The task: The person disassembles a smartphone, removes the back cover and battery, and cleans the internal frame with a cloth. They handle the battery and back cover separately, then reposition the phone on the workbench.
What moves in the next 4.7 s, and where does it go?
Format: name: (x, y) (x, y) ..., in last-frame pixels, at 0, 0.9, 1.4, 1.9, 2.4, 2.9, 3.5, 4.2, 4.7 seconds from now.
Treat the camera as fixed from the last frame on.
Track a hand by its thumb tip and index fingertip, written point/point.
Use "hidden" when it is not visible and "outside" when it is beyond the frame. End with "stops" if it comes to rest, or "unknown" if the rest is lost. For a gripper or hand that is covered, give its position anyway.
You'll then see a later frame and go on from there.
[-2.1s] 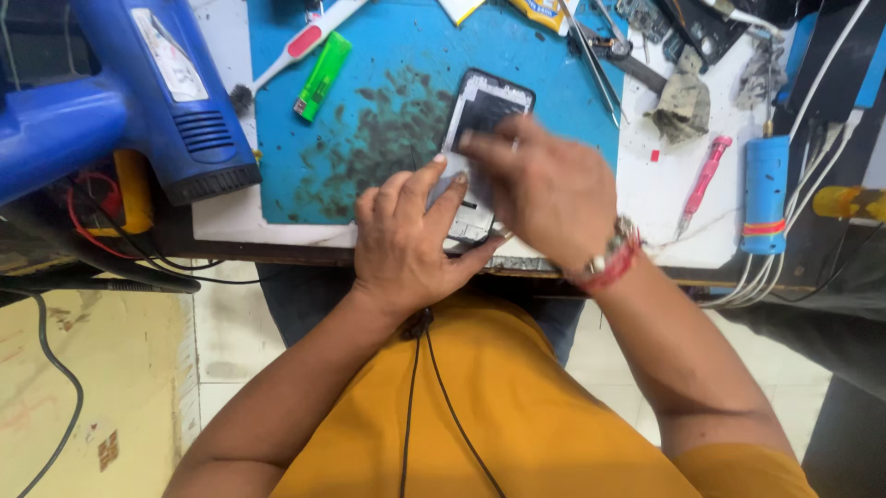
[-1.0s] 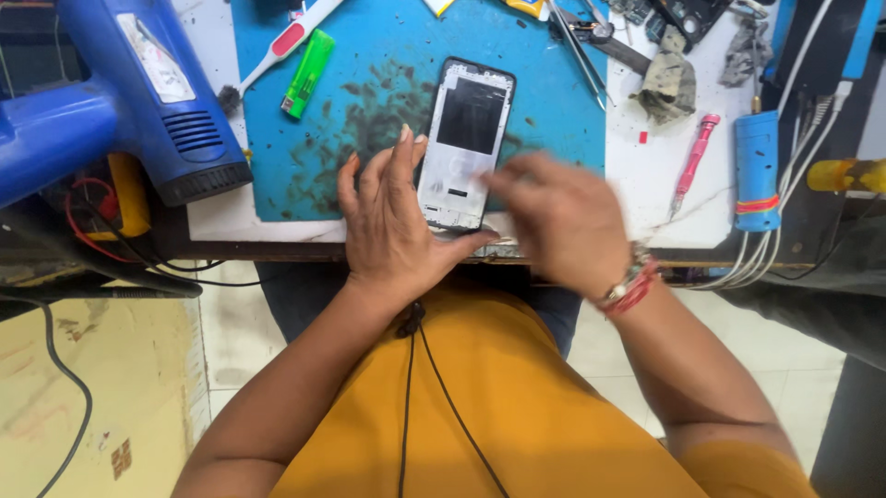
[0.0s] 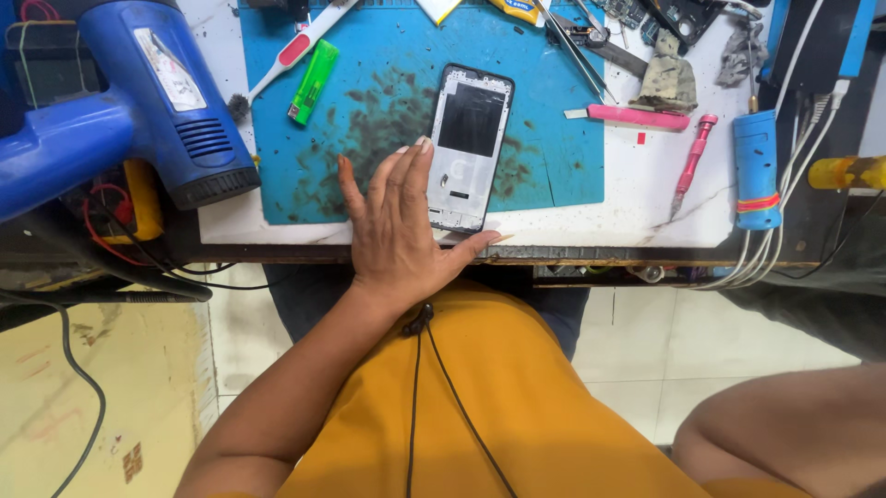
green-backed phone display with flex cable: hidden (465, 191) (478, 213) (495, 223) (506, 183) (507, 199) (507, 203) stops
left hand: (495, 242)/(423, 148) (381, 135)/(415, 124) (435, 153)/(445, 129) (478, 197)/(496, 125) (473, 222)/(450, 174) (462, 238)/(455, 199) (468, 243)/(457, 210) (471, 253)/(458, 207) (472, 255)/(459, 209)
right hand: outside (511, 202)/(489, 175) (566, 201)/(505, 203) (556, 183)/(537, 166) (572, 189)/(569, 161) (574, 209)/(575, 170) stops

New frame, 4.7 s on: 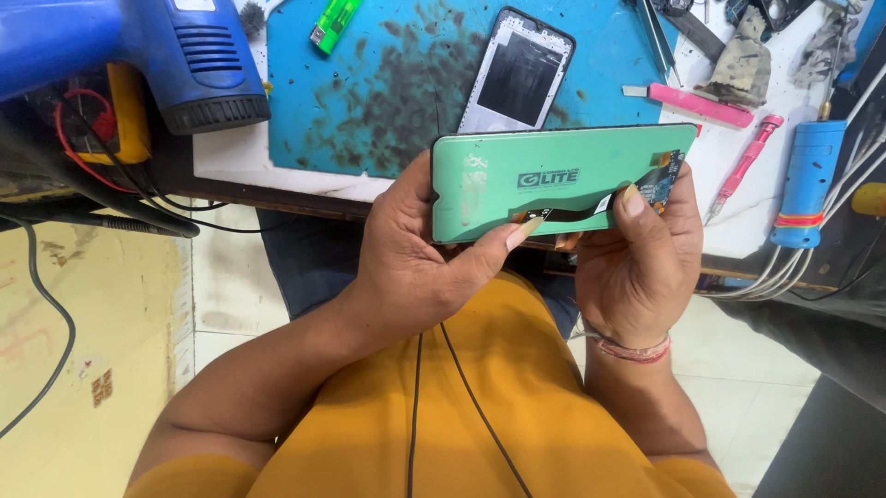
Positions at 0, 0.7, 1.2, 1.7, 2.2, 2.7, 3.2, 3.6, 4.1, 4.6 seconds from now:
left hand: (511, 231)/(506, 176) (511, 232)/(509, 180) (515, 234)/(510, 181) (511, 227)/(509, 171) (513, 224)/(511, 173) (513, 224)/(512, 179) (514, 223)/(513, 165) (505, 209)/(504, 167) (504, 206)/(501, 160) (503, 205)/(497, 157)
right hand: (634, 195)/(639, 155) (636, 196)/(641, 155) (639, 193)/(644, 152) (641, 197)/(647, 162) (644, 205)/(656, 170) (639, 203)/(656, 170) (626, 204)/(647, 174) (600, 215)/(652, 174) (608, 229)/(654, 177) (609, 232)/(659, 187)

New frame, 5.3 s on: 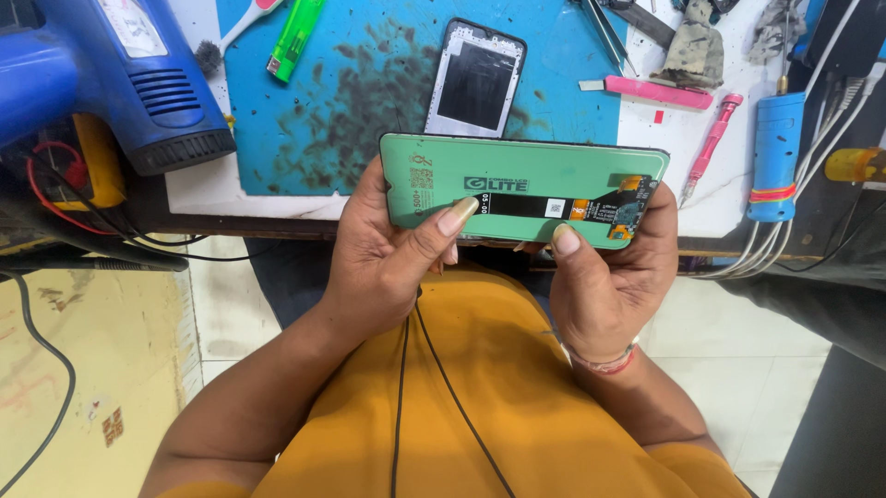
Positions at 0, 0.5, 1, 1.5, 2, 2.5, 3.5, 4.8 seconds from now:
green-backed phone display with flex cable: (521, 191) (520, 191) (520, 191) (521, 191) (520, 191) (520, 191) (520, 192) (572, 222)
left hand: (458, 214)/(446, 163) (458, 214)/(446, 166) (457, 214)/(446, 166) (457, 213)/(447, 167) (458, 213)/(447, 168) (458, 213)/(447, 168) (458, 213)/(447, 168) (517, 297)/(530, 285)

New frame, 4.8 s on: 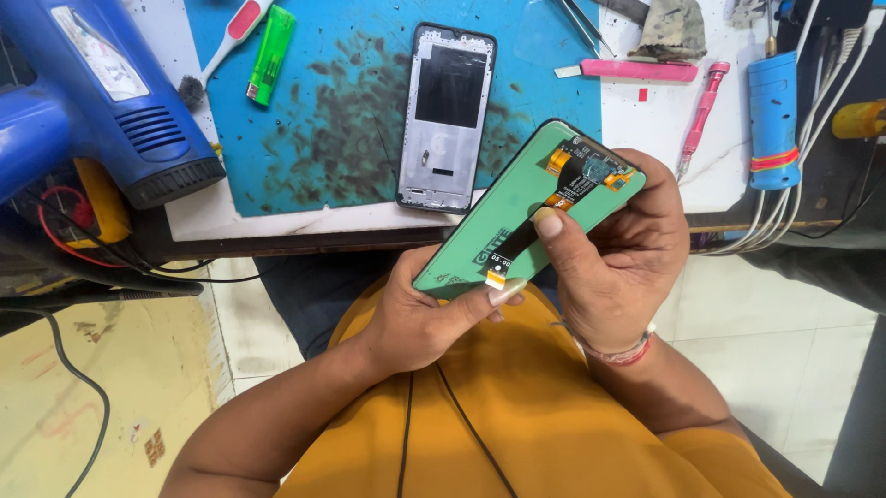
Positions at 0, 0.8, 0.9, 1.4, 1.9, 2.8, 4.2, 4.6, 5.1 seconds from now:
smartphone frame with silver and black interior: (446, 119) (446, 119) (446, 119) (421, 118) (414, 105) (417, 114) (416, 107) (418, 125) (430, 115)
green-backed phone display with flex cable: (529, 214) (611, 47) outside outside outside outside outside stops
pink flat blade cutter: (631, 71) (631, 71) (631, 71) (631, 71) (631, 71) (631, 71) (610, 48) hidden hidden
left hand: (498, 293)/(511, 280) (469, 265)/(468, 225) (448, 236)/(423, 192) (453, 207)/(378, 115) (416, 210)/(348, 106) (414, 191)/(354, 106) (440, 202)/(343, 109) (456, 228)/(365, 119) (448, 224)/(346, 116)
right hand: (551, 213)/(597, 168) (668, 32)/(681, 2) outside outside (394, 218)/(387, 177) outside (634, 53)/(628, 23) (469, 56)/(457, 34) (428, 191)/(395, 162)

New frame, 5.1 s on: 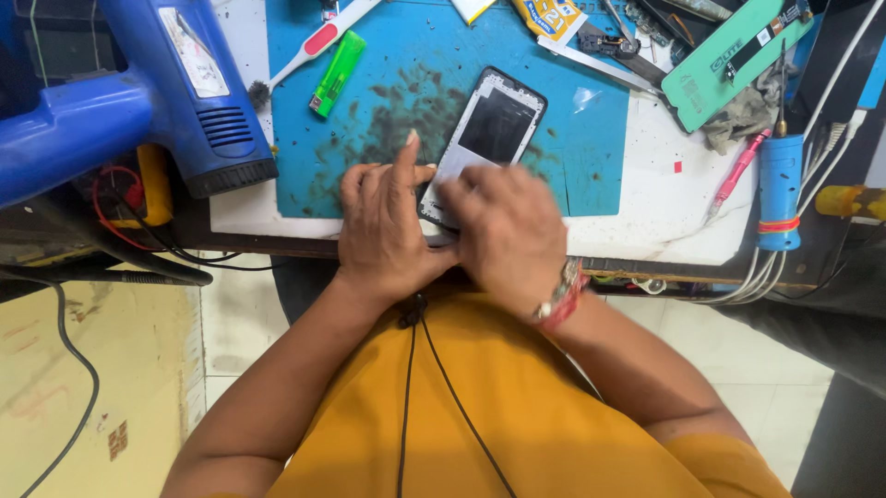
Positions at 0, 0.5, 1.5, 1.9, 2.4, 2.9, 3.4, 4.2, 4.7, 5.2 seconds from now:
pink flat blade cutter: hidden hidden hidden hidden hidden hidden (601, 154) (596, 162) (562, 222) (570, 204)
right hand: (468, 214)/(442, 184) (486, 114)/(489, 102) (500, 72)/(504, 69) (493, 81)/(495, 76) (497, 74)/(498, 69) (486, 96)/(485, 91) (491, 78)/(490, 71) (479, 106)/(478, 104) (447, 193)/(442, 182) (451, 209)/(445, 201)

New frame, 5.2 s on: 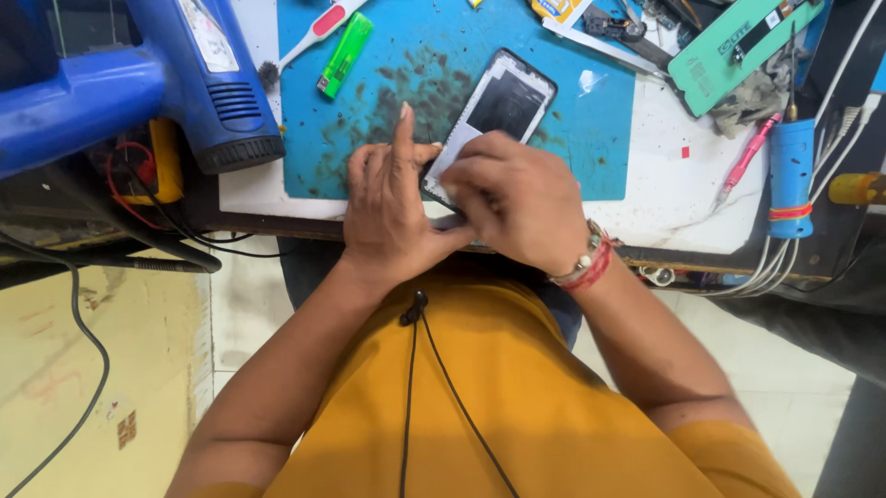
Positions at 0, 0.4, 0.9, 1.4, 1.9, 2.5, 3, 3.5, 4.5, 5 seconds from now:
smartphone frame with silver and black interior: (490, 127) (516, 147) (513, 133) stops
pink flat blade cutter: (576, 181) (582, 163) (568, 154) hidden hidden (582, 142) (582, 143) (579, 152) (573, 145) (567, 140)
left hand: (486, 223)/(401, 107) (470, 202)/(454, 63) (456, 181)/(427, 104) (460, 180)/(431, 103) (459, 181)/(432, 110) (465, 184)/(432, 110) (464, 184)/(433, 112) (455, 183)/(432, 112) (463, 181)/(433, 113) (453, 185)/(432, 118)
right hand: (456, 189)/(450, 180) (559, 156)/(563, 139) (455, 109)/(449, 99) (458, 110)/(460, 104) (453, 103)/(454, 100) (459, 124)/(452, 120) (469, 143)/(453, 139) (456, 163)/(449, 159) (458, 108)/(453, 100) (465, 162)/(444, 147)

